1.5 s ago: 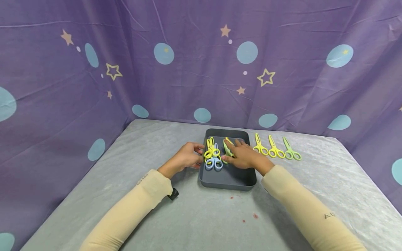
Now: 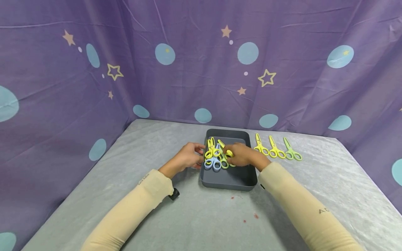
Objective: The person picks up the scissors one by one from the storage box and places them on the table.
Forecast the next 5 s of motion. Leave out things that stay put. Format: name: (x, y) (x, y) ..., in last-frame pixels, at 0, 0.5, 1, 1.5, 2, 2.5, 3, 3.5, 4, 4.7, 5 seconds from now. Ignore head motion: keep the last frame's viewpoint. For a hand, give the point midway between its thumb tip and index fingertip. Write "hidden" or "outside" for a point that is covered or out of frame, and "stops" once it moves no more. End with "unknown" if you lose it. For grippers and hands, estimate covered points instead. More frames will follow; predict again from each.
yellow scissors: (227, 150) (228, 149) (228, 148) (227, 146) (227, 144) (231, 141) (242, 138) (258, 138) (273, 140) (293, 144) (296, 146)
right hand: (221, 157) (222, 156) (222, 158) (222, 156) (221, 154) (225, 151) (235, 149) (251, 147) (264, 148) (283, 152) (286, 154)

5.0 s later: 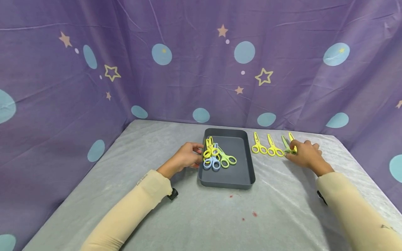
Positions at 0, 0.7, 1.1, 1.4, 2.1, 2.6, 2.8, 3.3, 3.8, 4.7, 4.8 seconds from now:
yellow scissors: (293, 144) (294, 144) (300, 143) (305, 142) (305, 146) (305, 146) (303, 146) (303, 146) (301, 145) (302, 149) (303, 149)
right hand: (284, 152) (285, 154) (291, 151) (296, 151) (297, 155) (297, 154) (296, 154) (296, 154) (294, 149) (262, 145) (259, 146)

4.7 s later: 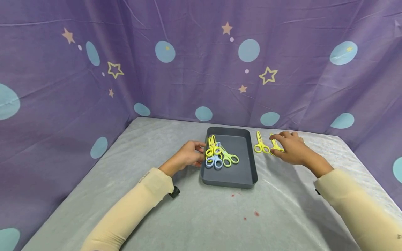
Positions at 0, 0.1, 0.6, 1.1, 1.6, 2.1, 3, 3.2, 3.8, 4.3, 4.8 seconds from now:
right hand: (265, 145) (262, 146) (250, 149) (238, 152) (225, 155) (219, 161) (218, 164) (220, 164) (219, 165) (220, 165) (222, 166)

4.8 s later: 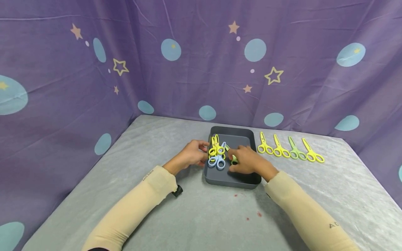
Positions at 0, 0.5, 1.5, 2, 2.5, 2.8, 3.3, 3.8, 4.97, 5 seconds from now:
light green scissors: (232, 155) (233, 156) (248, 148) (261, 148) (272, 151) (280, 152) (276, 160) (273, 164) (273, 171) (274, 171)
right hand: (226, 165) (228, 167) (240, 160) (253, 160) (263, 161) (268, 161) (264, 169) (262, 173) (261, 168) (261, 167)

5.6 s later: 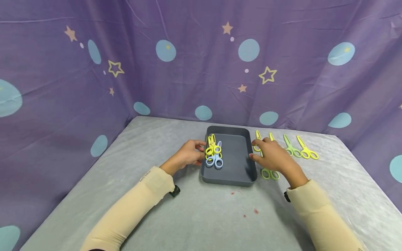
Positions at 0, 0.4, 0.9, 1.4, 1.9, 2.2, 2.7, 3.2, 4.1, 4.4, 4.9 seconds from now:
light blue scissors: (216, 157) (216, 157) (216, 157) (215, 159) (216, 159) (220, 159) (225, 161) stops
right hand: (246, 151) (235, 146) (219, 150) (209, 156) (208, 159) (212, 160) (214, 160) (216, 160) (213, 166) stops

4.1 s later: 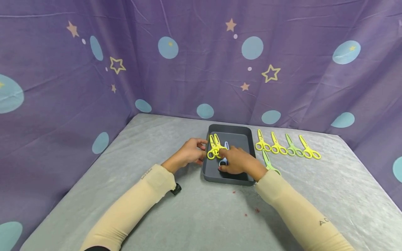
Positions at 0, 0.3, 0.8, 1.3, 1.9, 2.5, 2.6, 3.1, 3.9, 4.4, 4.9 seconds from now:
light blue scissors: (225, 158) (225, 157) (225, 157) (226, 156) (226, 156) (226, 156) (227, 157) (230, 158) (236, 154) (238, 151) (245, 151)
right hand: (215, 165) (216, 165) (218, 166) (218, 166) (219, 166) (218, 167) (219, 167) (223, 167) (228, 165) (231, 162) (237, 161)

